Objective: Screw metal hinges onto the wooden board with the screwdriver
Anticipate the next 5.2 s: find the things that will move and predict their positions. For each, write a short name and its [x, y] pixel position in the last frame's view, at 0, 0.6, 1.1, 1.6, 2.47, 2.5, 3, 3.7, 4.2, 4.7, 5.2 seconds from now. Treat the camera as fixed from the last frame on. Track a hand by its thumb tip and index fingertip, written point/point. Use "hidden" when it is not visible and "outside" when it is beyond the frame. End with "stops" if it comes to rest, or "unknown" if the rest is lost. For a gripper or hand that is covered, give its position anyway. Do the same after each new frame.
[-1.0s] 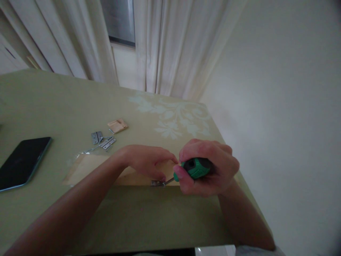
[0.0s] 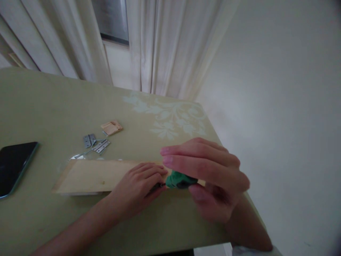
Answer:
green-handled screwdriver: [176, 181] [177, 183] [175, 186] [175, 198] [178, 191] [179, 191] [185, 182] [177, 175] [177, 183] [173, 178] [173, 178]
right hand: [184, 190]/[166, 168] [175, 195]/[170, 166] [189, 186]/[161, 171] [181, 197]/[159, 184] [185, 194]/[168, 176] [182, 194]/[170, 174] [178, 184]/[177, 165] [192, 178]/[167, 162] [173, 193]/[167, 172] [157, 160]/[176, 150] [163, 175]/[177, 151]

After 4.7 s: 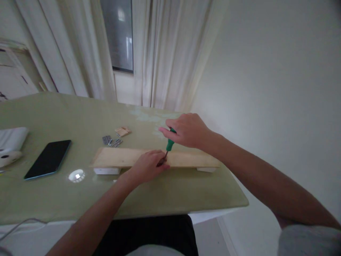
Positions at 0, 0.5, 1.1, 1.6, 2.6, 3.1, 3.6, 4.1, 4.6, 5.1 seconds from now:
right hand: [161, 131]/[171, 131] [164, 139]/[172, 131] [172, 149]/[167, 146] [173, 147]/[171, 142] [161, 137]/[174, 137] [164, 146]/[167, 137] [170, 147]/[163, 136] [174, 148]/[164, 136] [169, 148]/[164, 140] [165, 144]/[166, 138]

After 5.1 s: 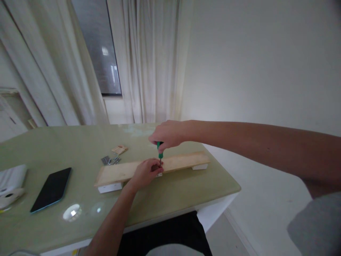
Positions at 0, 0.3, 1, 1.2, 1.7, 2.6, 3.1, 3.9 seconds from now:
right hand: [158, 150]/[158, 145] [162, 154]/[157, 148] [151, 146]/[158, 144] [160, 154]/[158, 148] [158, 154]/[158, 148] [154, 148]/[160, 145] [152, 148]/[160, 142] [159, 152]/[159, 147]

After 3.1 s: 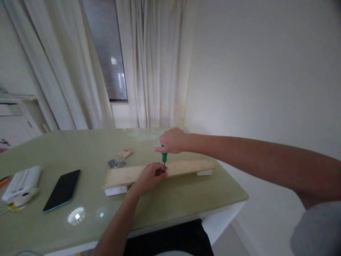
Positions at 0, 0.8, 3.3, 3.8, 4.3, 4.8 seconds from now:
green-handled screwdriver: [165, 156] [165, 158] hidden hidden [188, 161] [183, 158]
left hand: [165, 174]/[163, 177] [166, 175]/[165, 177] [168, 178]/[167, 172] [168, 178]/[167, 172] [161, 180]/[162, 174] [161, 181]/[162, 176]
right hand: [157, 153]/[164, 147] [163, 157]/[164, 151] unknown

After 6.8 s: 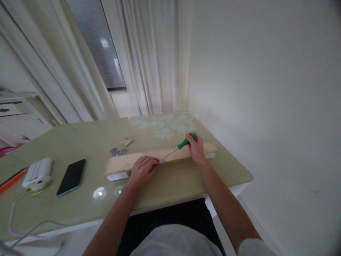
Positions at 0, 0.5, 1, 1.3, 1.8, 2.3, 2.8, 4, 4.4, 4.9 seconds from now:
green-handled screwdriver: [181, 145] [182, 144] [181, 144] [182, 144] [181, 143] [182, 138] [189, 131] [189, 158] [185, 147] [170, 142]
right hand: [186, 134]/[188, 137] [187, 132]/[189, 136] [187, 133]/[189, 136] [187, 133]/[190, 135] [188, 133]/[190, 135] [190, 132]/[191, 134] [196, 129]/[197, 133] [199, 156]/[202, 157] [189, 154]/[189, 144] [175, 149]/[171, 146]

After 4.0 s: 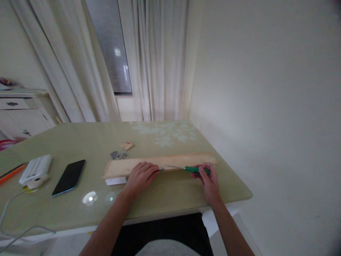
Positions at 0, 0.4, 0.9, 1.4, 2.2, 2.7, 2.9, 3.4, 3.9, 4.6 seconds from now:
green-handled screwdriver: [189, 169] [187, 157] [172, 151] [172, 156] [158, 152] [154, 154] [156, 151] [160, 150] [157, 155] [159, 153]
right hand: [200, 167]/[202, 169] [190, 164]/[190, 155] [176, 158]/[172, 154] [171, 146]/[173, 146] [156, 141]/[156, 140] [151, 148]/[150, 145] [149, 142]/[156, 142] [153, 142]/[164, 141] [150, 151]/[152, 148] [149, 142]/[159, 143]

